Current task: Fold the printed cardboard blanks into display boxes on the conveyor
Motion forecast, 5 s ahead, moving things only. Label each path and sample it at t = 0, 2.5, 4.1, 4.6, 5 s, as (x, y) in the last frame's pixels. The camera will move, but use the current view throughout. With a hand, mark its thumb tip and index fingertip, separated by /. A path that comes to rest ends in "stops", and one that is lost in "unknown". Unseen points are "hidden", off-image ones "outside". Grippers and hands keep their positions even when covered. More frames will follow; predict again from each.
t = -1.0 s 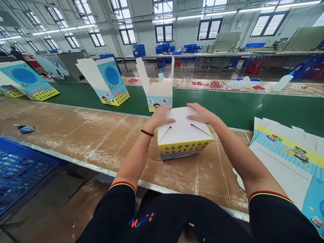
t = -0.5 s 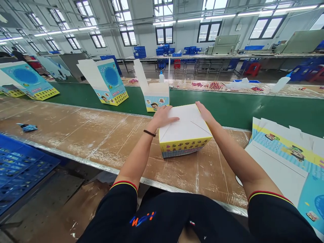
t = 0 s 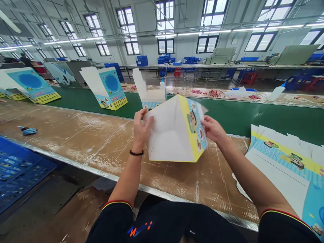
blue and yellow printed cardboard box: (176, 130) (163, 104) stops
blue and yellow printed cardboard box: (289, 172) hidden (160, 118) (179, 127) (182, 141)
left hand: (152, 117)/(148, 110) (166, 140)/(166, 140) (112, 111)/(129, 92) (156, 105)/(169, 97) (158, 117)/(156, 110)

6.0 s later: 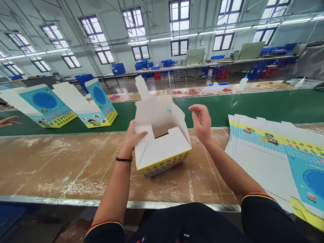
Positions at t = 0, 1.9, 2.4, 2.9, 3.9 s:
blue and yellow printed cardboard box: (162, 142) (161, 152) (159, 157) (191, 115) (205, 107)
left hand: (147, 132)/(139, 122) (151, 148)/(147, 130) (149, 154)/(143, 134) (155, 143)/(152, 136) (166, 158)/(169, 153)

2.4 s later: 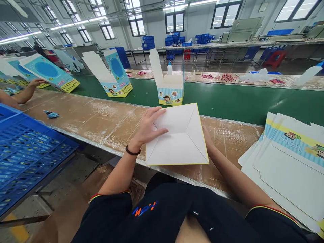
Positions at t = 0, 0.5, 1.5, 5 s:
blue and yellow printed cardboard box: (177, 136) (223, 101) (241, 96) (241, 96)
blue and yellow printed cardboard box: (291, 165) (291, 165) (291, 165) (176, 66)
left hand: (169, 130)/(166, 111) (175, 123)/(173, 116) (181, 141)/(184, 137) (104, 43)/(117, 46)

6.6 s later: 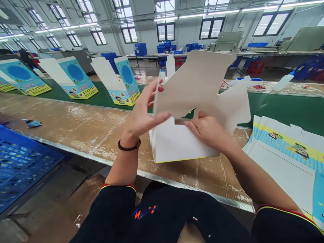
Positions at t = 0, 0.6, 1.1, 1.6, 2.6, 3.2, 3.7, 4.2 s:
blue and yellow printed cardboard box: (190, 118) (183, 127) (180, 126) (177, 133) (175, 132) (214, 104) (233, 102) (228, 99)
blue and yellow printed cardboard box: (289, 165) (289, 165) (289, 165) (289, 165) (289, 165) (289, 165) (289, 165) (320, 184)
right hand: (185, 122)/(190, 131) (174, 128)/(181, 136) (213, 100)/(213, 88) unknown

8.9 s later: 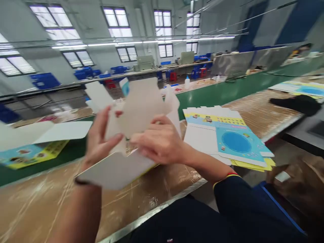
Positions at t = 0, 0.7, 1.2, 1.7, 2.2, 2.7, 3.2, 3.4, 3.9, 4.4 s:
blue and yellow printed cardboard box: (137, 138) (153, 141) (153, 140) (156, 143) (158, 146) (159, 144) (151, 154) (158, 133) (158, 109) (159, 108)
right hand: (137, 141)/(128, 144) (145, 145)/(148, 150) (149, 135)/(149, 138) (154, 126)/(152, 113) (153, 136)/(145, 125) (154, 115)/(153, 119) (160, 132)/(164, 131) (158, 113)/(163, 110) (155, 113)/(152, 110) (164, 98)/(170, 97)

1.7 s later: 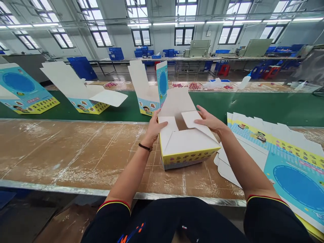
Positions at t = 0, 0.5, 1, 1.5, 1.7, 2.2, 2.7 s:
blue and yellow printed cardboard box: (187, 136) (188, 140) (189, 138) (182, 146) (194, 128) (199, 102) (201, 101)
left hand: (169, 122)/(164, 110) (175, 133)/(173, 121) (178, 126)/(176, 117) (156, 128)/(158, 121) (154, 127)/(153, 121) (167, 143)/(169, 138) (167, 144)/(169, 139)
right hand: (193, 119)/(194, 105) (187, 128)/(183, 114) (197, 108)/(192, 111) (198, 128)/(201, 128) (205, 108)/(210, 106) (195, 105)/(192, 101) (211, 92)/(218, 92)

